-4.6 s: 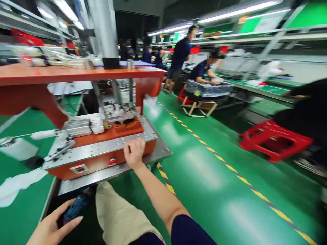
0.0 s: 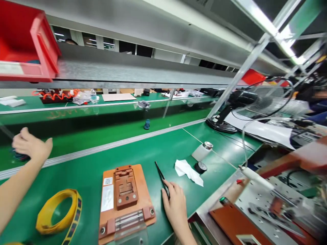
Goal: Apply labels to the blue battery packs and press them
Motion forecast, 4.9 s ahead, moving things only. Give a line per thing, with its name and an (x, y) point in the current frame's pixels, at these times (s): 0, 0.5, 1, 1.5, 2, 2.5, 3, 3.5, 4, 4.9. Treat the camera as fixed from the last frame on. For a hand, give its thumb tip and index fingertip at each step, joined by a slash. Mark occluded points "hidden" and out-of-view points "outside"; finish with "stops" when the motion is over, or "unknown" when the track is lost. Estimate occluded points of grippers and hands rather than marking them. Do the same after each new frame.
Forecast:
blue battery pack: (147, 125) (150, 123) (154, 122) (128, 160) (127, 177) (125, 181) stops
black tweezers: (162, 179) (162, 179) (162, 179) (162, 179) (162, 179) (162, 179) (162, 179) (163, 176) (162, 176) (113, 168)
yellow label roll: (59, 212) (59, 212) (59, 212) (59, 212) (59, 212) (59, 212) (59, 212) (59, 212) outside outside
clear hinged jig cover: (131, 237) (131, 237) (131, 237) (131, 237) (131, 237) outside (130, 244) (128, 198) stops
right hand: (164, 188)/(163, 181) (172, 192)/(171, 186) unknown

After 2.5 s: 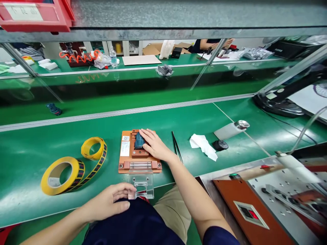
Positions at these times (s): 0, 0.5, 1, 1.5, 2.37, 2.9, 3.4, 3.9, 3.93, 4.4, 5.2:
black tweezers: (176, 146) (176, 146) (176, 145) (174, 144) (128, 127) (131, 126) (159, 127) (157, 127) stops
yellow label roll: (62, 176) (62, 176) (62, 176) (75, 171) (71, 173) (74, 172) (69, 167) stops
clear hinged jig cover: (141, 186) (139, 179) (141, 153) stops
small dark logo label: hidden hidden hidden hidden (100, 143) (105, 139) (140, 143) (140, 143) (140, 143) (140, 143) hidden
left hand: (128, 205)/(135, 191) (120, 179)/(133, 177) (125, 146)/(126, 143) (109, 133)/(111, 132) (97, 144)/(93, 147) (102, 138)/(103, 142) (112, 138)/(106, 130) (141, 173)/(145, 161) (140, 173)/(144, 161) (140, 172)/(145, 161) (147, 171)/(145, 148)
right hand: (142, 146)/(139, 132) (151, 144)/(147, 136) (175, 150)/(178, 146) (176, 151)/(178, 147) (119, 131)/(121, 129) (118, 130)/(122, 130) (150, 130)/(152, 131) stops

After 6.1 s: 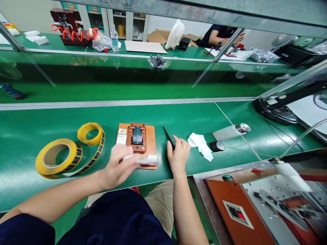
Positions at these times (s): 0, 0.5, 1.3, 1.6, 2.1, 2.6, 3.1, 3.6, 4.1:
blue battery pack: (137, 136) (137, 136) (136, 135) (136, 136) (163, 150) (148, 151) (155, 147) (179, 151) (175, 156)
clear hinged jig cover: (140, 160) (138, 182) (134, 182) stops
small dark logo label: (137, 140) (137, 140) (136, 138) (138, 140) (163, 157) (161, 154) (159, 150) (177, 157) hidden
left hand: (135, 165)/(137, 157) (132, 183)/(141, 174) (130, 181)/(142, 177) (131, 136)/(132, 123) (165, 141)/(165, 130) (156, 132)/(151, 140) (162, 133)/(159, 134) (179, 159)/(172, 136) (177, 155)/(177, 147)
right hand: (169, 142)/(170, 136) (144, 143)/(137, 139) (134, 142)/(142, 137) (138, 148)/(143, 133) (168, 147)/(167, 151) (157, 150)/(149, 157) (150, 157)/(156, 140) (170, 160)/(182, 145) (168, 163)/(178, 149)

